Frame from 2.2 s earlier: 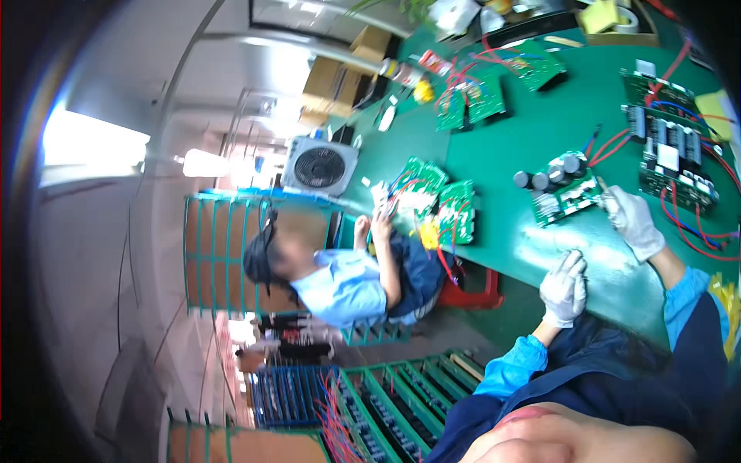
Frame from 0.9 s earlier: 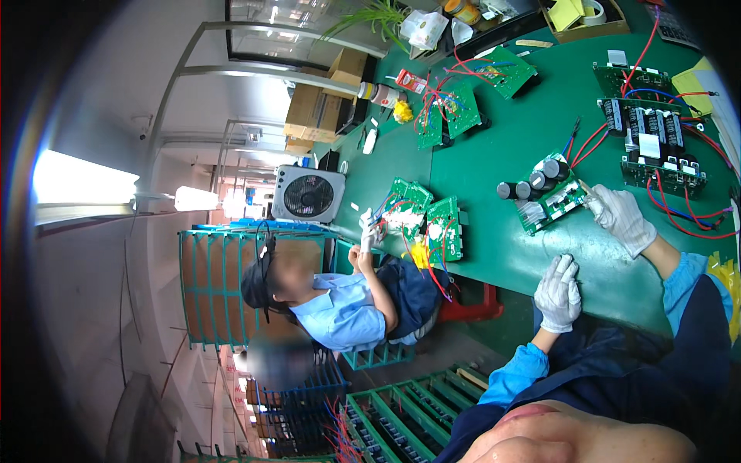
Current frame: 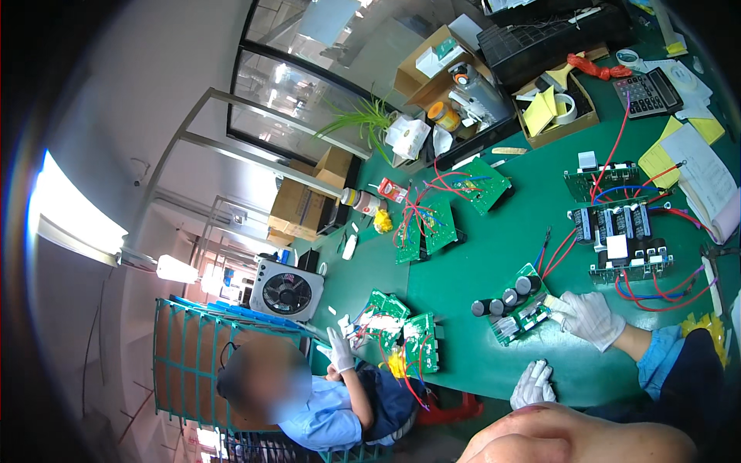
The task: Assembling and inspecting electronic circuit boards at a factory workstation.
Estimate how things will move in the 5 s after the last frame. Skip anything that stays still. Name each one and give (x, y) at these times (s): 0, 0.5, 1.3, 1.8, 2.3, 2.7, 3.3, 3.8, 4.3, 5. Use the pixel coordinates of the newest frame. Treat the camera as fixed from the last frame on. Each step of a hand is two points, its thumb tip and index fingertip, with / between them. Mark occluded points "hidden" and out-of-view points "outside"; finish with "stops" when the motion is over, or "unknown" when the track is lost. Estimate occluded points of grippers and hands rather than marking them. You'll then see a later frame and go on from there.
small blade with taped handle: (555, 303) (558, 306) (562, 297) (566, 291) (564, 292) (566, 292) (564, 291) (563, 291) (575, 274) (579, 262)
left hand: (546, 379)/(549, 367) (546, 382)/(550, 370) (547, 380)/(549, 369) (548, 379)/(550, 369) (551, 379)/(550, 367) (551, 379)/(550, 367) (550, 379)/(551, 368) (551, 380)/(550, 367) (552, 380)/(548, 366) (470, 355)/(468, 343)
right hand: (552, 321)/(566, 307) (557, 322)/(568, 310) (562, 312)/(571, 301) (565, 307)/(576, 299) (563, 307)/(574, 301) (565, 306)/(575, 300) (564, 307)/(572, 297) (563, 307)/(572, 300) (572, 293)/(574, 281) (570, 276)/(563, 268)

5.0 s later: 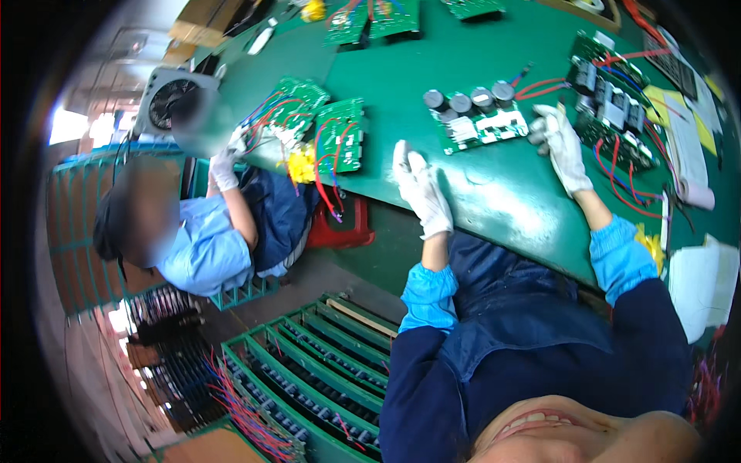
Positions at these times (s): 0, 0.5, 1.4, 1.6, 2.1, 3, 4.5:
green circuit board with four black capacitors and wires: (478, 118) (485, 129) (496, 155) (501, 160) (506, 167) (495, 172) (511, 192)
small blade with taped handle: (560, 111) (552, 99) (542, 123) hidden hidden (602, 166) (564, 193)
left hand: (411, 156)/(405, 144) (408, 113)/(432, 104) (423, 140)/(453, 144) (445, 140)/(455, 144) (447, 136)/(444, 132) (495, 141)/(502, 129) (447, 157)/(464, 164)
right hand: (548, 118)/(537, 108) (542, 116)/(522, 102) (542, 134)/(536, 121) (543, 122)/(532, 104) (531, 145)/(507, 130) (584, 170)/(583, 158) (560, 206)/(560, 190)

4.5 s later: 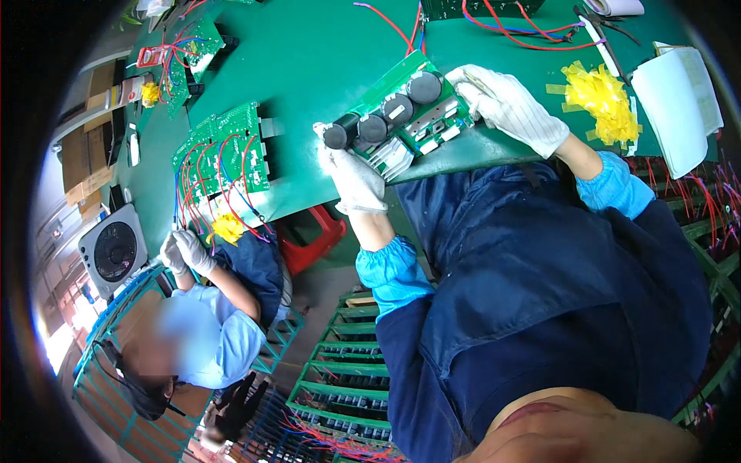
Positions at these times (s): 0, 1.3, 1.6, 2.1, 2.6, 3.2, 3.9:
small blade with taped handle: (454, 79) (458, 109) (459, 104) (475, 97) (526, 80) (468, 83) (465, 78)
left hand: (317, 132)/(343, 123) (335, 136)/(334, 124) (336, 137)/(334, 122) (338, 139)/(338, 125) (336, 138)/(332, 124) (335, 133)/(336, 124) (327, 134)/(345, 123)
right hand: (459, 95)/(448, 79) (490, 107)/(478, 99) (493, 105)/(480, 95) (496, 100)/(492, 92) (549, 93)/(532, 71) (474, 106)/(461, 94) (469, 109)/(465, 88)

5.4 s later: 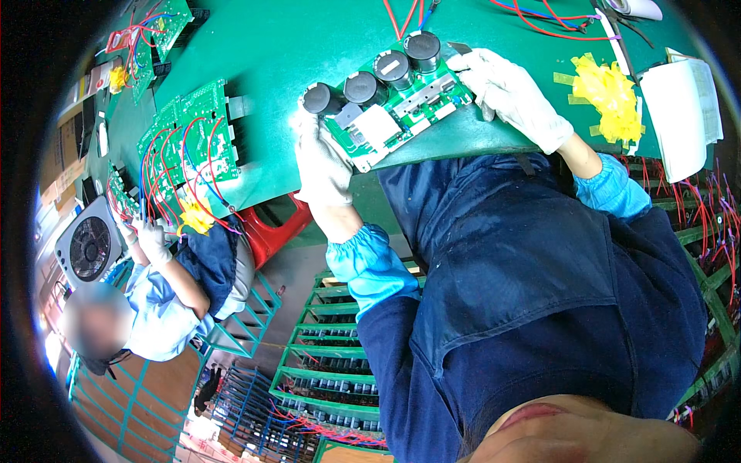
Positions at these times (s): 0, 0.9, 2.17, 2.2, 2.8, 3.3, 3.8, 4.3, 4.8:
green circuit board with four black capacitors and wires: (388, 104) (393, 103) (391, 110) (391, 110) (397, 115) (405, 117) (405, 122) (449, 130) (460, 129)
small blade with taped handle: (461, 51) (468, 52) (466, 58) (466, 58) (489, 66) (492, 74) (494, 73) (502, 52) (520, 60)
left hand: (315, 110)/(321, 105) (309, 127)/(299, 114) (315, 146)/(286, 141) (314, 146)/(286, 141) (320, 168)/(289, 141) (314, 166)/(284, 158) (329, 191)/(288, 175) (411, 176)/(403, 140) (421, 170)/(387, 145)
right hand: (468, 79)/(453, 69) (467, 83)/(455, 73) (469, 82)/(456, 68) (470, 82)/(456, 69) (473, 92)/(473, 71) (473, 99)/(480, 64) (476, 100)/(484, 60) (483, 89)/(490, 41) (501, 82)/(489, 61)

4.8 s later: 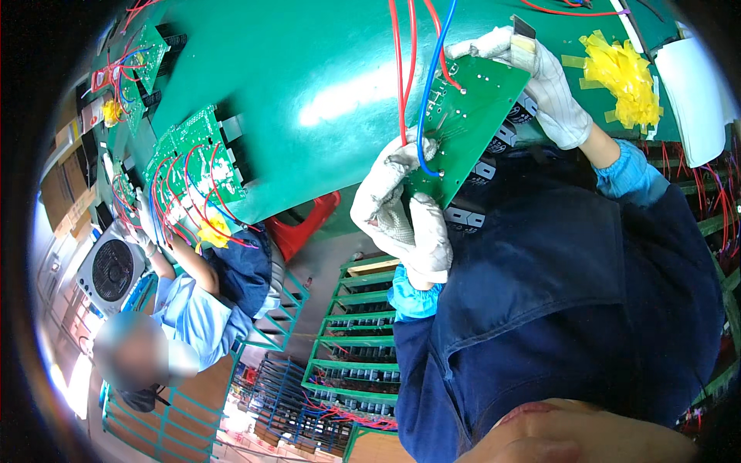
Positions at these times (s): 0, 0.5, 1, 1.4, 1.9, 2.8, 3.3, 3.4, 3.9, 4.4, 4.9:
green circuit board with four black capacitors and wires: (465, 130) (462, 128) (461, 124) (455, 135) (443, 145) (457, 134) (460, 130) (458, 131) (458, 131) (451, 127) (445, 130)
small blade with taped handle: (523, 43) (520, 44) (527, 50) (605, 136) (483, 147) (514, 84) (503, 76) (500, 76) (504, 63) (495, 65) (512, 58)
left hand: (426, 186)/(387, 163) (412, 181)/(380, 158) (463, 178)/(456, 163) (451, 188)/(374, 179) (454, 185)/(370, 161) (437, 169)/(356, 145) (432, 169)/(357, 145) (430, 170)/(354, 148) (429, 168)/(358, 146) (385, 165)/(326, 133) (402, 196)/(363, 177)
right hand: (506, 69)/(490, 47) (501, 64)/(486, 44) (504, 52)/(489, 27) (561, 124)/(536, 109) (485, 153)/(465, 127) (542, 86)/(533, 61) (518, 80)/(496, 70) (514, 78)/(497, 71) (525, 66)/(507, 56) (517, 96)/(486, 52) (543, 118)/(505, 72)

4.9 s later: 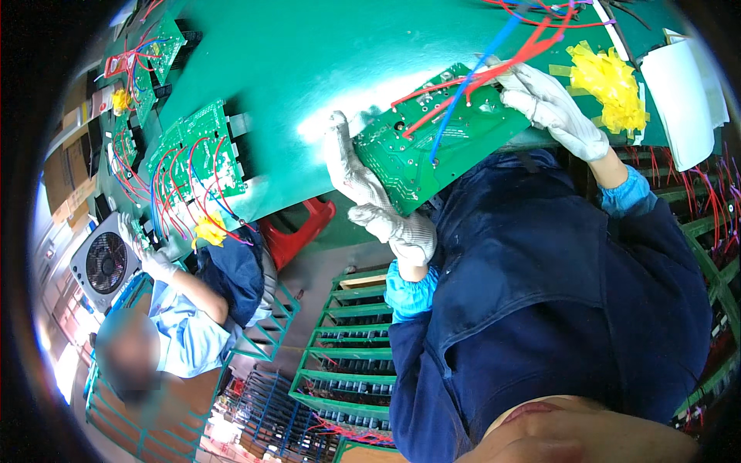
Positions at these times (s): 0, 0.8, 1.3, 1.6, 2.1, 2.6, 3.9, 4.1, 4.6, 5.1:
green circuit board with four black capacitors and wires: (438, 134) (413, 100) stops
small blade with taped handle: (500, 66) (499, 50) (501, 47) (510, 49) (508, 52) (501, 57) (495, 56) stops
left hand: (395, 199)/(358, 180) (356, 150)/(322, 118) (378, 145)/(348, 123) (392, 144)/(353, 112) (399, 145)/(355, 116) (397, 141)/(341, 115) (388, 157)/(352, 139) (388, 157)/(355, 138) (371, 149)/(348, 125) (361, 146)/(347, 122)
right hand: (529, 121)/(494, 79) (486, 97)/(472, 62) (493, 99)/(484, 69) (516, 111)/(497, 72) (526, 120)/(512, 83) (498, 100)/(474, 43) (485, 90)/(468, 41) (482, 92)/(463, 45) (480, 92)/(470, 47) (484, 91)/(475, 48)

